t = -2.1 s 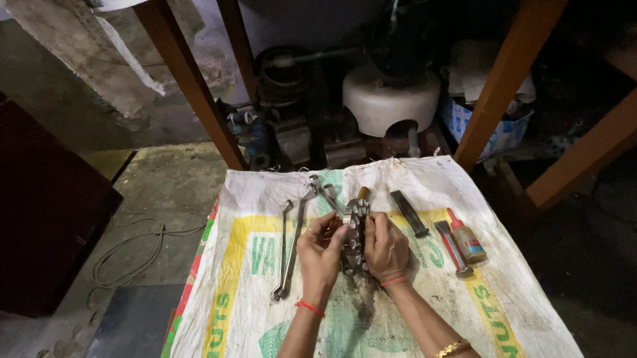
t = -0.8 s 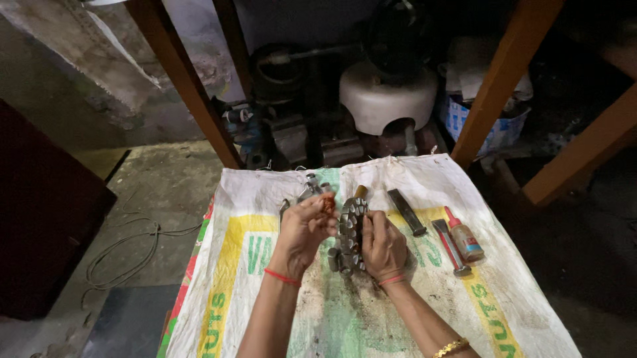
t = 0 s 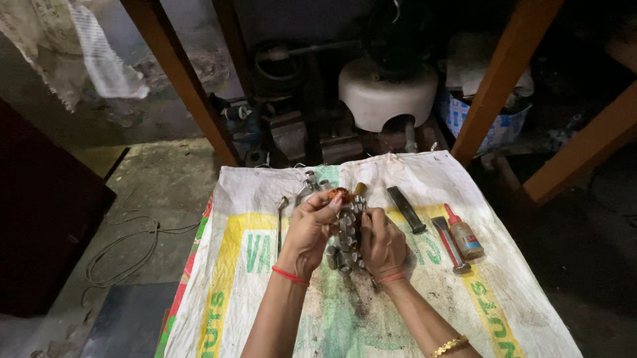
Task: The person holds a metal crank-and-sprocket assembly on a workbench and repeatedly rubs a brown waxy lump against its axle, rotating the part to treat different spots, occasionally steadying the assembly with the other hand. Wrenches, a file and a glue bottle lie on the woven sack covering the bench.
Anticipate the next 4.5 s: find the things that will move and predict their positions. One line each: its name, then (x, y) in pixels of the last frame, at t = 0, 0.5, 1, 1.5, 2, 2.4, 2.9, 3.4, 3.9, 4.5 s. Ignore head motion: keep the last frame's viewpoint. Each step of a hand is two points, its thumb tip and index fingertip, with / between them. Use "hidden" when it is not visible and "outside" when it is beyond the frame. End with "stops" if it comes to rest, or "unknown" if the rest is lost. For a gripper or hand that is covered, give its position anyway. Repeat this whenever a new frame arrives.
toothed metal sprocket with axle: (349, 232) (349, 236) (356, 220) (354, 249) (358, 245) (350, 232) stops
small copper-brown lump: (339, 196) (356, 201) (350, 234) (368, 214) (361, 217) (312, 219) (313, 195) (323, 243) (331, 208) (338, 209)
left hand: (337, 198)/(343, 196) (359, 204)/(357, 196) (343, 232)/(350, 217) (363, 224)/(371, 209) (361, 226)/(366, 209) (320, 222)/(316, 211) (317, 200)/(316, 185) (327, 238)/(331, 239) (324, 204)/(333, 198) (329, 204)/(333, 206)

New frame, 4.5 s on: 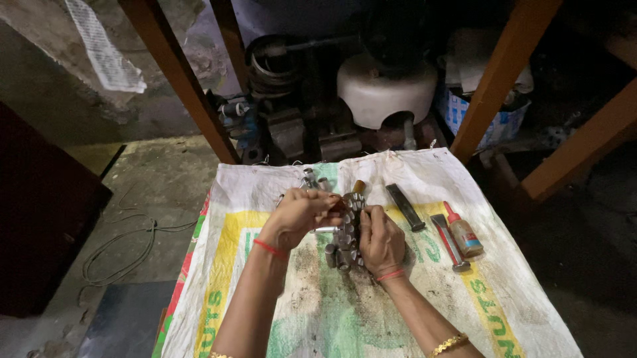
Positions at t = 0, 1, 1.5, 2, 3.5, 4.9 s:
toothed metal sprocket with axle: (348, 231) (354, 242) (352, 211) (349, 230) stops
small copper-brown lump: (336, 207) (360, 204) (369, 241) (295, 207) (329, 204) (336, 228)
left hand: (327, 202)/(331, 204) (361, 213)/(364, 198) (371, 253)/(373, 230) (303, 210)/(292, 197) (335, 187)/(339, 193) (335, 215)/(338, 224)

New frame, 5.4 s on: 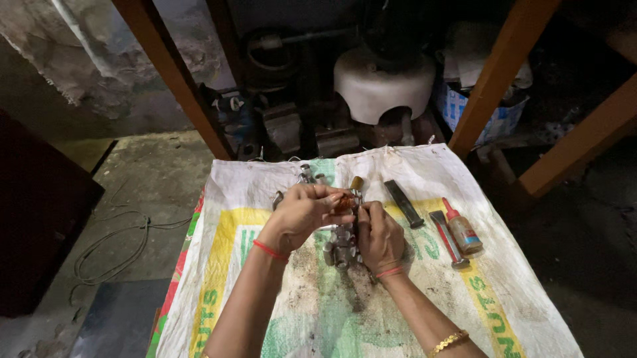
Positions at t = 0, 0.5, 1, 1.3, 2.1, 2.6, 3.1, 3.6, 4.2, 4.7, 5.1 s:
toothed metal sprocket with axle: (346, 233) (346, 226) (346, 228) (345, 229) (345, 226) (345, 240) (346, 219) (345, 227) stops
small copper-brown lump: (343, 204) (325, 207) (331, 170) (337, 184) (321, 234) (357, 211) (329, 212) (302, 213) (329, 197) (321, 224) (322, 215)
left hand: (335, 197)/(346, 196) (319, 202)/(328, 202) (324, 167)/(333, 160) (337, 183)/(344, 173) (323, 233)/(326, 231) (354, 208)/(359, 203) (345, 253)/(347, 245) (292, 211)/(299, 203) (329, 192)/(330, 181) (331, 216)/(332, 215) (329, 203)/(333, 194)

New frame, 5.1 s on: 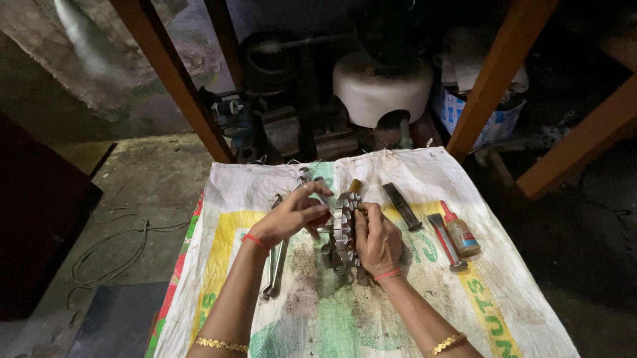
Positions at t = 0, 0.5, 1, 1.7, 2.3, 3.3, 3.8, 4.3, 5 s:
small copper-brown lump: (320, 218) (327, 206) (321, 201) (332, 189) (325, 189) (348, 207) (361, 207) (367, 204) (377, 204)
left hand: (327, 206)/(332, 197) (336, 196)/(331, 203) (339, 203)/(328, 199) (342, 193)/(335, 181) (335, 193)/(327, 182) (355, 211)/(348, 204) (364, 219)/(342, 179) (380, 254)/(327, 200) (371, 245)/(344, 220)
right hand: (358, 211)/(362, 209) (359, 210)/(362, 210) (358, 211)/(361, 209) (358, 211)/(361, 209) (358, 212)/(361, 211) (362, 212)/(366, 206) (357, 220)/(348, 193) (360, 213)/(359, 204) (371, 209)/(368, 195)

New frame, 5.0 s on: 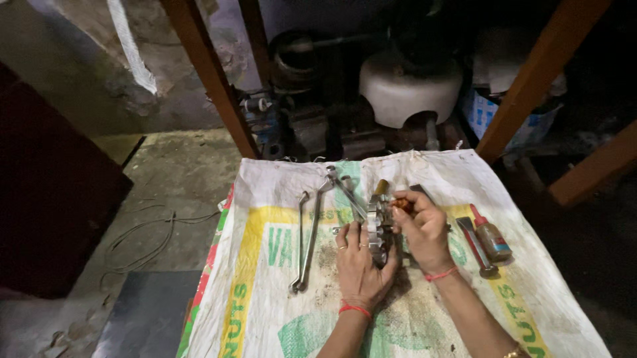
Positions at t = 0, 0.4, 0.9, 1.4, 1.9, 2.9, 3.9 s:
small copper-brown lump: (401, 205) (406, 210) (394, 210) (387, 197) (422, 200) (424, 202) (428, 245)
left hand: (393, 246)/(366, 220) (398, 252)/(366, 223) (401, 258)/(368, 223) (400, 258)/(369, 223) stops
right hand: (394, 210)/(392, 195) (400, 215)/(400, 199) (400, 212)/(391, 204) (381, 209)/(379, 199) (416, 202)/(412, 191) (419, 205)/(414, 195) (431, 244)/(423, 243)

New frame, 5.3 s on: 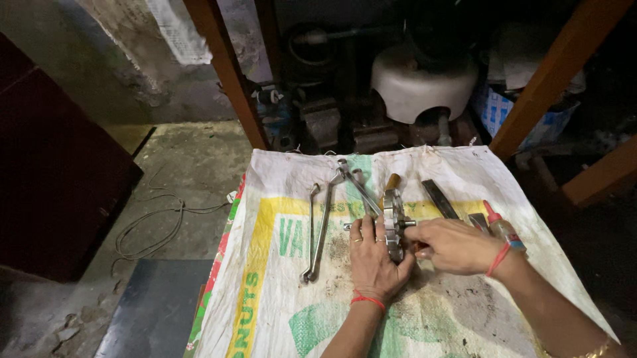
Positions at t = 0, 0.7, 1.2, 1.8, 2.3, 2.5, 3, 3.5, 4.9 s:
toothed metal sprocket with axle: (393, 224) (392, 212) (396, 225) (395, 224) (394, 224) (393, 205) (396, 224) (395, 224) (392, 205)
small copper-brown lump: hidden (392, 232) (410, 194) (426, 250) (413, 227) (380, 244) (423, 205) hidden (373, 244)
left hand: (409, 249)/(378, 215) (415, 253)/(396, 224) (411, 248)/(380, 215) (412, 254)/(379, 215) (411, 256)/(380, 217) (410, 249)/(396, 221) (410, 247)/(379, 214) (411, 247)/(380, 213) (408, 248)/(393, 218)
right hand: (423, 254)/(422, 248) (387, 246)/(386, 237) (399, 203)/(400, 187) (421, 263)/(413, 255) (409, 238)/(396, 222) (377, 263)/(372, 242) (413, 215)/(414, 200) (421, 223)/(415, 214) (378, 258)/(381, 248)

